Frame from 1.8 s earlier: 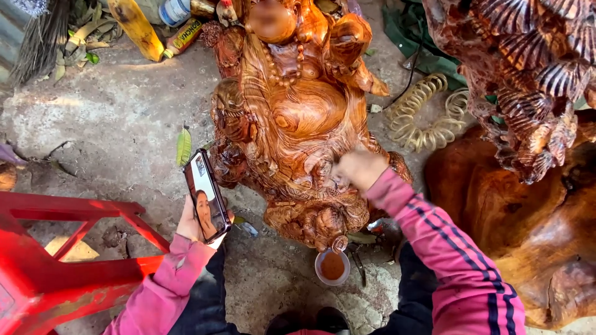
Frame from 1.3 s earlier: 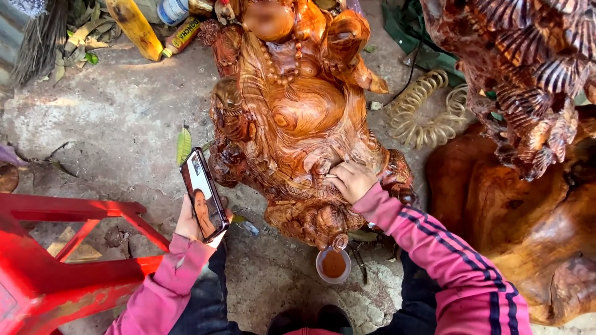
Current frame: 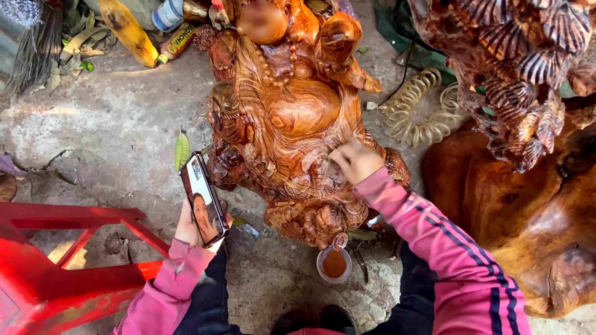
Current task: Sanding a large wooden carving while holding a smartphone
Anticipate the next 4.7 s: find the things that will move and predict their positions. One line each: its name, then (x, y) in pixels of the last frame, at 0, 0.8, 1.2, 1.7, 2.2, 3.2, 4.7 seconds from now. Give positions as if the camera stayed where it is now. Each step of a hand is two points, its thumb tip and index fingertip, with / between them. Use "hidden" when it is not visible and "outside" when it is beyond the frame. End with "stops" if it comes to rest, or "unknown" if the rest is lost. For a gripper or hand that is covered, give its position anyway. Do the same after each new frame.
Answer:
black smartphone: (204, 199) (212, 198) (215, 195) (214, 193) (218, 195) stops
left hand: (187, 197)/(207, 191) (195, 197)/(218, 189) (197, 196)/(218, 189) (195, 193)/(219, 185) (200, 193)/(220, 187) (194, 196)/(218, 189) (199, 195)/(226, 190)
right hand: (334, 165)/(334, 160) (339, 176)/(343, 173) (340, 176)/(343, 177) (336, 170)/(338, 170) (341, 176)/(346, 177) (335, 173)/(337, 169) (345, 175)/(340, 176)

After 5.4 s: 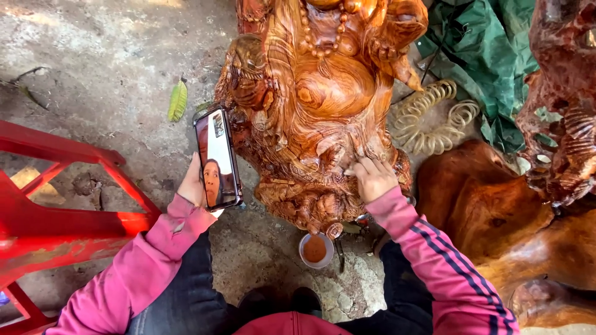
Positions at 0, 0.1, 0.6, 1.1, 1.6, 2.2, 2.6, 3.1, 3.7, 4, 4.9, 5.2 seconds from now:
black smartphone: (217, 159) (213, 156) (207, 163) (205, 162) (204, 162) (211, 168) stops
pinkish-brown sandpaper piece: (352, 171) (352, 168) (402, 174) (386, 194) (386, 178) stops
left hand: (197, 149)/(228, 161) (200, 152)/(232, 160) (181, 151)/(208, 159) (181, 154)/(209, 165) (181, 163)/(210, 159) (188, 163)/(214, 160) (186, 162)/(202, 156) (198, 159)/(212, 160) (189, 151)/(219, 161) (191, 149)/(221, 162) (191, 155)/(224, 171) (190, 153)/(221, 167)
right hand: (356, 166)/(356, 174) (353, 163)/(354, 170) (395, 173)/(399, 170) (386, 173)/(402, 158) (352, 229)/(369, 233) (365, 223)/(356, 220) (381, 206)/(376, 206) (334, 254)/(338, 256) (350, 177)/(350, 176) (350, 175)/(350, 175) (354, 186)/(351, 190) (352, 180)/(353, 181)

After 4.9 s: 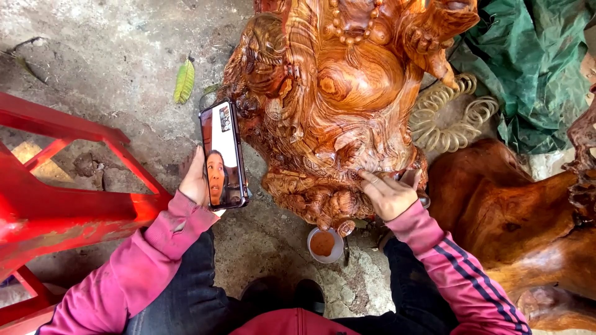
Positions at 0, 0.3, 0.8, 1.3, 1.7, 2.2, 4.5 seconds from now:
black smartphone: (223, 155) (222, 155) (225, 154) (222, 152) (222, 154) (221, 155) (245, 139)
left hand: (199, 139)/(232, 157) (198, 137)/(229, 152) (200, 140)/(232, 154) (199, 138)/(236, 159) (197, 141)/(233, 160) (197, 140)/(232, 160) (223, 143)/(219, 126)
right hand: (370, 182)/(366, 186) (367, 175)/(368, 176) (368, 164)/(366, 167) (360, 165)/(360, 164) (363, 178)/(362, 172) (369, 176)/(361, 171) (397, 199)/(385, 174)

